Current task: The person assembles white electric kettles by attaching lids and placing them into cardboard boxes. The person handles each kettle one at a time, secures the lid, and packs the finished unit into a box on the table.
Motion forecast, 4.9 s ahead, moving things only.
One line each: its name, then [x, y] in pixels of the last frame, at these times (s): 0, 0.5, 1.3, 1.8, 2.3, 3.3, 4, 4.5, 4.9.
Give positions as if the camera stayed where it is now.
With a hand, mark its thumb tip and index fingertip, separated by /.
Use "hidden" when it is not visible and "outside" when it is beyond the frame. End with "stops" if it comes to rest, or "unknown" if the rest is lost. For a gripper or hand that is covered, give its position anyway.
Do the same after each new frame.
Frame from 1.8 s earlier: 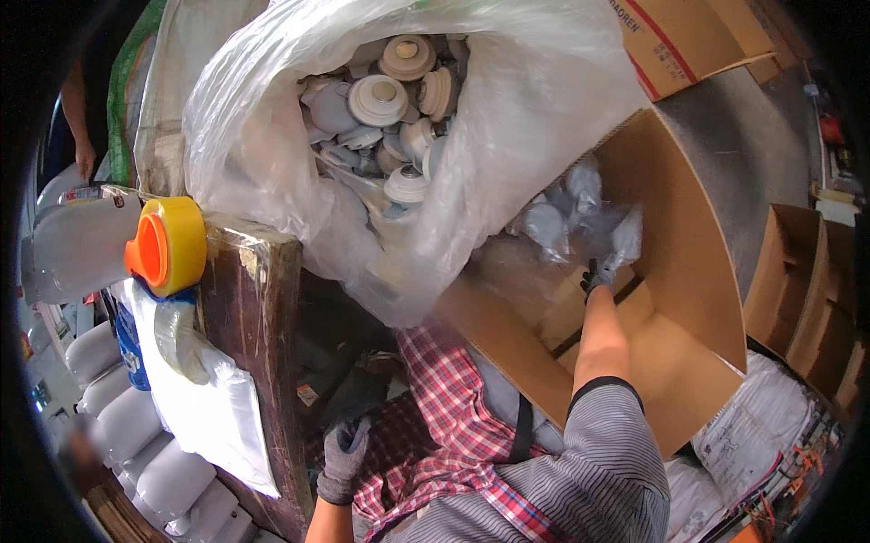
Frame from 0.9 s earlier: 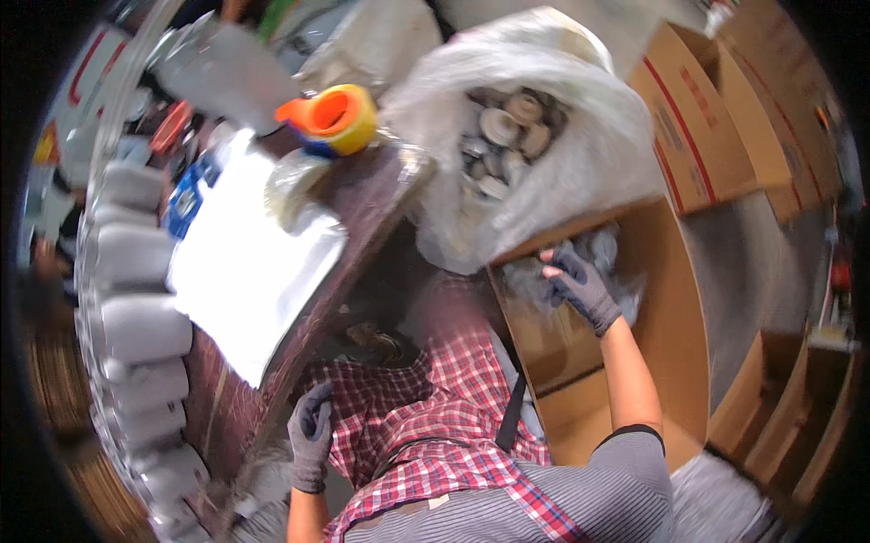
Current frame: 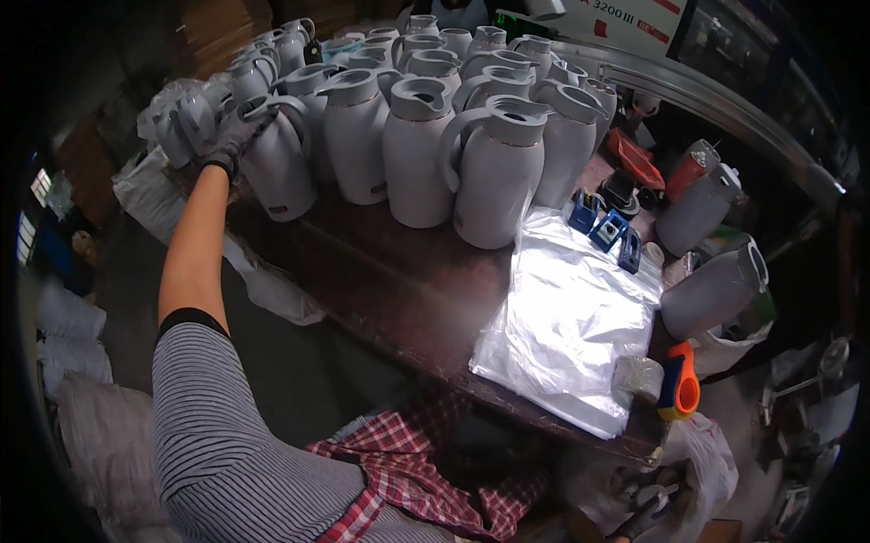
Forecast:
white kettle: [277, 160] [296, 201] [447, 511] [441, 501] [426, 493] [427, 486] [428, 491] [439, 496] [451, 473]
white kettle lid: hidden [612, 506] [490, 506] [506, 507] [501, 509] [505, 503] [493, 509] [500, 508] [531, 502]
left hand: [273, 112]/[253, 96] [247, 157]/[254, 120] [448, 526]/[517, 448] [462, 532]/[537, 463] [448, 526]/[526, 469] [453, 517]/[530, 461] [449, 524]/[527, 471] [460, 523]/[538, 462] [504, 522]/[553, 462]
right hand: [661, 498]/[673, 499] [633, 507]/[630, 488] [515, 468]/[513, 458] [493, 536]/[544, 481] outside/[477, 522] [490, 541]/[531, 473] [534, 521]/[545, 479] outside/[527, 497] [521, 505]/[561, 489]

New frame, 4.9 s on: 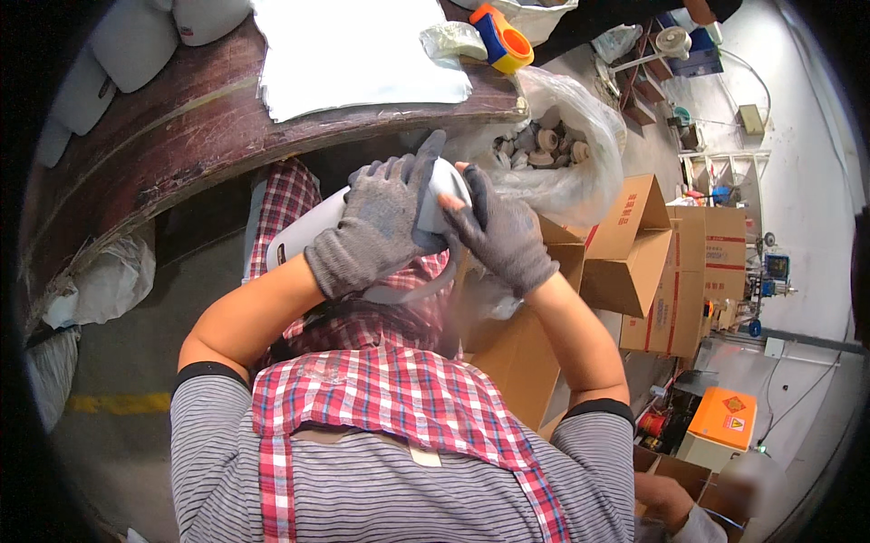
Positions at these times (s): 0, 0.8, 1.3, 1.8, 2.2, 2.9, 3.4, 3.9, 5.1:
white kettle: [347, 233] [304, 227] [318, 223] [338, 231] [304, 243] [344, 234] [339, 230] [347, 244] [344, 244]
white kettle lid: [450, 194] [295, 106] [320, 112] [371, 121] [379, 177] [435, 199] [427, 193] [433, 211] [441, 220]
left hand: [445, 237]/[433, 134] [319, 148]/[302, 83] [321, 168]/[330, 101] [338, 203]/[324, 122] [314, 218]/[333, 151] [347, 211]/[379, 169] [322, 204]/[364, 174] [368, 220]/[392, 188] [341, 213]/[382, 186]
right hand: [443, 201]/[466, 164] [381, 53]/[392, 47] [303, 67]/[290, 80] [352, 85]/[343, 93] [371, 179]/[366, 145] [476, 241]/[428, 209] [480, 266]/[437, 252] [429, 215]/[424, 171] [467, 273]/[427, 171]

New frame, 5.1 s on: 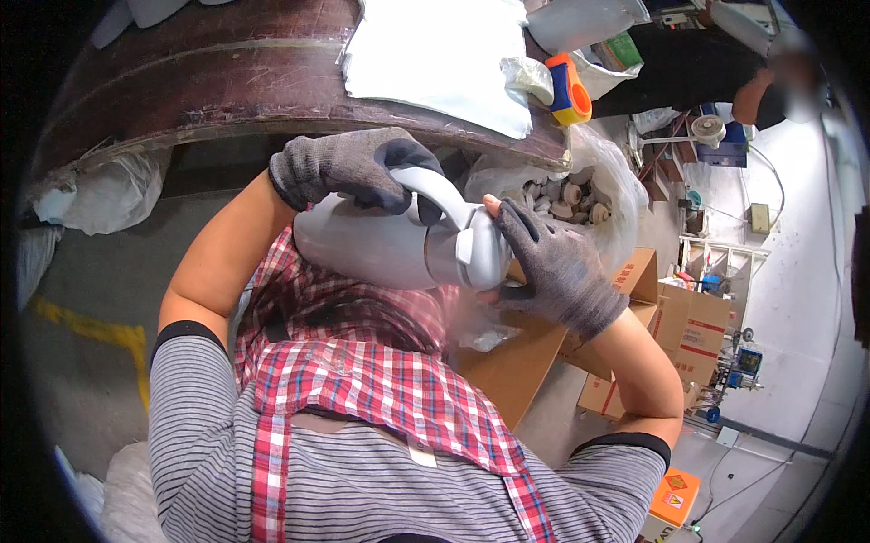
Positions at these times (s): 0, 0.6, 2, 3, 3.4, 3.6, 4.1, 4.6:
white kettle: [383, 240] [395, 242] [398, 250] [405, 214] [389, 217] stops
white kettle lid: [485, 247] [503, 239] [496, 256] [489, 188] [424, 106] [408, 104] [412, 115] [412, 115]
clear plastic bag: hidden hidden hidden hidden [458, 40] [438, 37] [452, 38] [428, 93]
left hand: [392, 209]/[436, 196] [416, 230]/[442, 209] [402, 238]/[439, 219] [458, 281]/[477, 237] [430, 175]/[428, 137] [403, 164]/[401, 148] [462, 27]/[458, 27] [368, 97]/[379, 53]
right hand: [493, 303]/[488, 197] [512, 266]/[541, 212] [514, 291]/[508, 249] [497, 204]/[508, 183] [504, 69]/[505, 66] [451, 62]/[461, 57] [476, 12]/[464, 12] [480, 92]/[468, 112]

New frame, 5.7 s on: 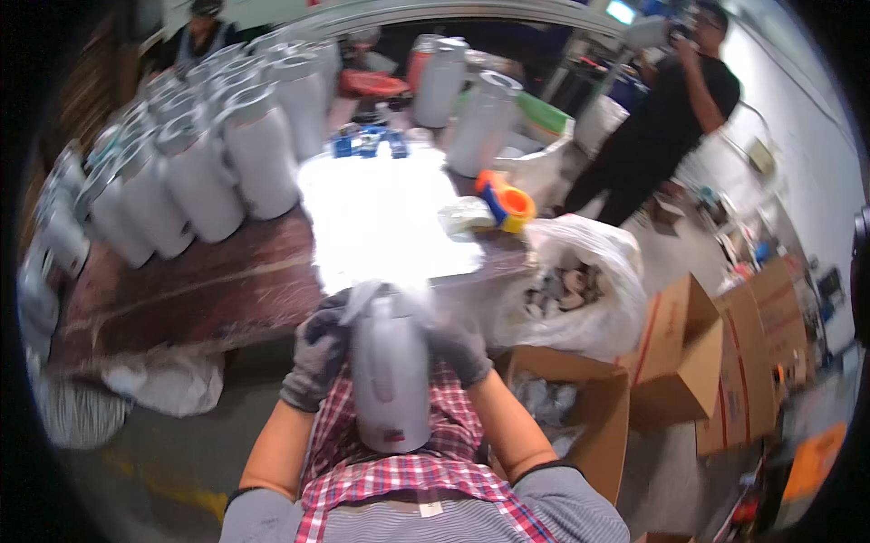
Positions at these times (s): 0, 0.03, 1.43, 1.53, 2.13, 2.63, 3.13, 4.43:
white kettle: [391, 373] [391, 375] [425, 362] [428, 358] [455, 365] [581, 433] [491, 408] hidden
white kettle lid: [389, 301] [386, 301] [419, 295] [427, 293] [474, 304] hidden hidden hidden
clear plastic bag: [389, 301] [390, 301] [424, 353] [427, 350] [458, 360] [581, 428] [493, 407] hidden
left hand: [351, 333]/[356, 314] [351, 332]/[356, 315] [388, 405]/[389, 379] [406, 393]/[394, 364] [443, 400]/[444, 389] [427, 379]/[437, 365] [391, 381]/[396, 373] [223, 164]/[195, 134]
right hand: [437, 317]/[431, 318] [435, 319]/[431, 321] [466, 400]/[462, 388] [459, 422]/[453, 407] [488, 344]/[467, 330] [623, 429]/[626, 408] [479, 426]/[482, 419] [539, 309]/[547, 304]

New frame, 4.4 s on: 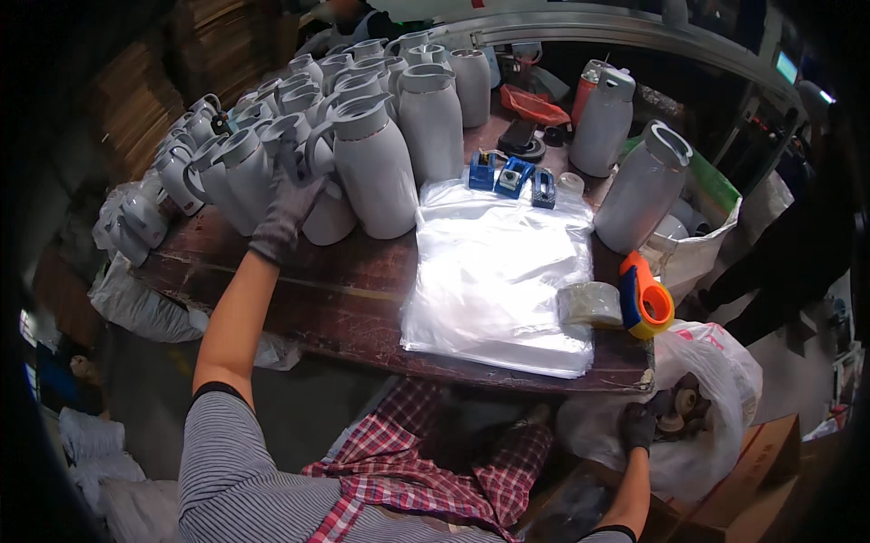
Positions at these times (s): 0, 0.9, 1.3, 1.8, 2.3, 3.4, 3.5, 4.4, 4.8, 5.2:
white kettle: [372, 170] [426, 436] [437, 437] [440, 440] [439, 442] [428, 463] [429, 463] [430, 469] [435, 455] [416, 422]
white kettle lid: hidden [463, 443] [500, 453] [498, 461] [502, 465] [487, 492] [487, 494] [490, 499] [500, 449] [445, 371]
left hand: [326, 178]/[298, 142] [400, 468]/[398, 454] [430, 490]/[435, 464] [438, 492]/[442, 470] [426, 493]/[444, 468] [419, 476]/[441, 463] [420, 477]/[443, 464] [416, 483]/[441, 467] [433, 463]/[450, 439] [395, 391]/[417, 389]
right hand: [633, 409]/[643, 405] [484, 432]/[513, 378] [481, 458]/[536, 408] [501, 497]/[458, 461] [502, 495]/[462, 460] [475, 526]/[477, 459] [487, 520]/[466, 472] [481, 527]/[471, 480] [479, 460]/[513, 426] [521, 299]/[528, 290]

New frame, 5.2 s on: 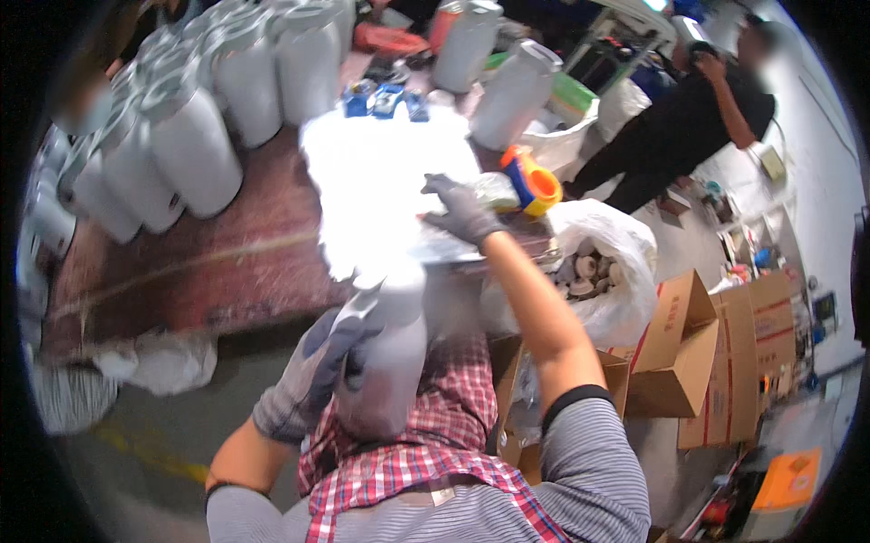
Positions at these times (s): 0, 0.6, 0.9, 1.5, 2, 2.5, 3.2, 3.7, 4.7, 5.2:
white kettle: [382, 353] [399, 344] [399, 344] [401, 357] [398, 366] [405, 364] [447, 358] [555, 438] [531, 407] hidden
white kettle lid: [400, 276] [414, 264] [414, 264] [416, 285] [401, 295] [401, 286] [475, 299] [597, 446] hidden hidden
clear plastic bag: [387, 190] [391, 208] [397, 213] [407, 292] [400, 293] [402, 309] [447, 345] [555, 435] [531, 407] hidden
left hand: [354, 320]/[370, 315] [377, 229]/[372, 223] [380, 211]/[372, 200] [364, 312]/[360, 299] [353, 308]/[350, 299] [368, 344]/[366, 339] [413, 444]/[427, 437] [446, 387]/[462, 369] [417, 368]/[421, 350] [163, 185]/[144, 167]
right hand: [427, 203]/[431, 195] [417, 171]/[404, 184] [430, 177]/[417, 185] [447, 309]/[444, 313] [430, 316]/[437, 300] [440, 345]/[437, 340] [492, 309]/[501, 291] [579, 466]/[577, 474] [526, 387]/[523, 386] [539, 287]/[559, 275]

